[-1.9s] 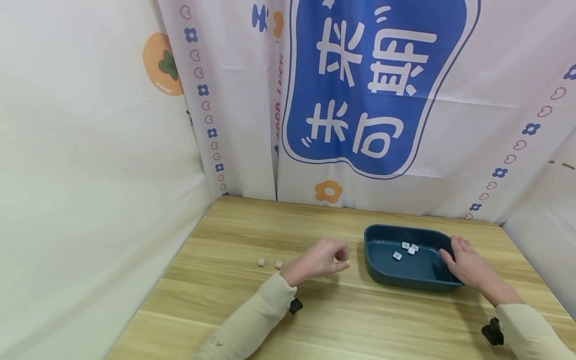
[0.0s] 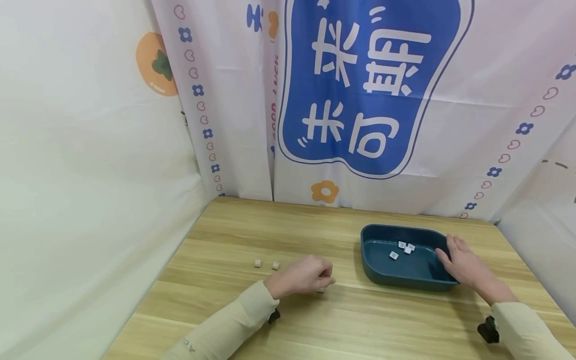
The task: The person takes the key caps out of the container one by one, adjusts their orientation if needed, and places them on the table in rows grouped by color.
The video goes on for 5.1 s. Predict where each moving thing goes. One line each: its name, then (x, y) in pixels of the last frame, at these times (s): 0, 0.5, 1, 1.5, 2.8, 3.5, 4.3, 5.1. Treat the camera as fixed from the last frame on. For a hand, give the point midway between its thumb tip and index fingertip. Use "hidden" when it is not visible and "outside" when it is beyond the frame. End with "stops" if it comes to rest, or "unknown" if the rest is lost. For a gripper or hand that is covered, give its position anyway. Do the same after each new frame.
left hand: (323, 281) (334, 274) (358, 269) (379, 261) (392, 251) (391, 249) (389, 255) (390, 255)

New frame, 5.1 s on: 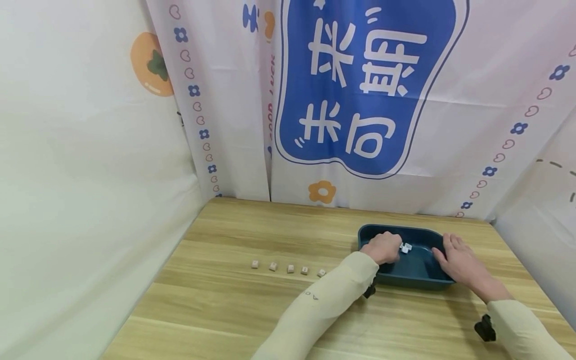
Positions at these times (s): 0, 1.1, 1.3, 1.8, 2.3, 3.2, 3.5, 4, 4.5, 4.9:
white key cap: hidden (395, 242) (393, 240) (390, 240) (378, 243) (350, 256) (339, 260) (322, 267) (311, 275) (306, 280)
left hand: (387, 254) (389, 243) (385, 241) (383, 241) (372, 243) (342, 258) (331, 262) (314, 268) (302, 277) (299, 281)

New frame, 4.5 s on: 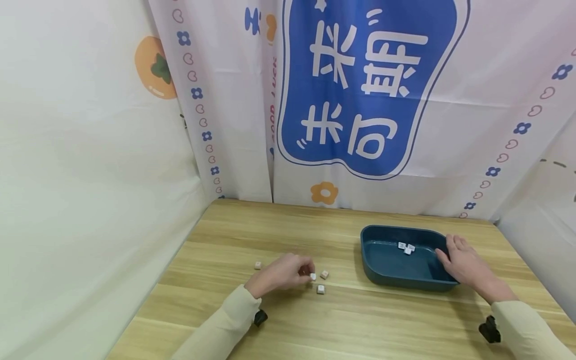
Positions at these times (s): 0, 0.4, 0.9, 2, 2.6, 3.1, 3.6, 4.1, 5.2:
white key cap: (313, 276) (309, 281) (305, 285) stops
left hand: (305, 277) (302, 282) (299, 285) (306, 276) (325, 271) (343, 269) (365, 264) (384, 258) (398, 250)

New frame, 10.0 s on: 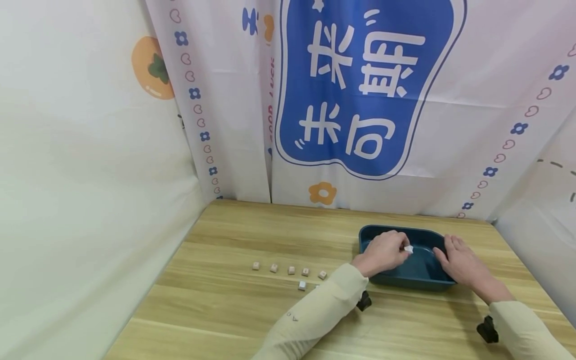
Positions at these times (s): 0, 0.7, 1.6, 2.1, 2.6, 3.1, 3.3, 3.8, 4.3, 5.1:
white key cap: (409, 249) (404, 249) (384, 251) (370, 251) (362, 251) (351, 254) (343, 254) (323, 257) (307, 265) (293, 278)
left hand: (401, 249) (398, 251) (377, 252) (364, 252) (355, 253) (344, 255) (336, 256) (317, 259) (300, 265) (286, 278)

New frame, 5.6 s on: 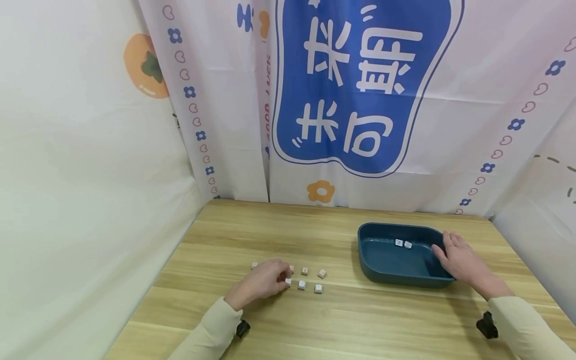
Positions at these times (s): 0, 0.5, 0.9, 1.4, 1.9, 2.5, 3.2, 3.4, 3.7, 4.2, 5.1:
left hand: (282, 281) (282, 282) (285, 277) (298, 274) (324, 272) (349, 265) (377, 261) (382, 259) (388, 258) (398, 249) (399, 242)

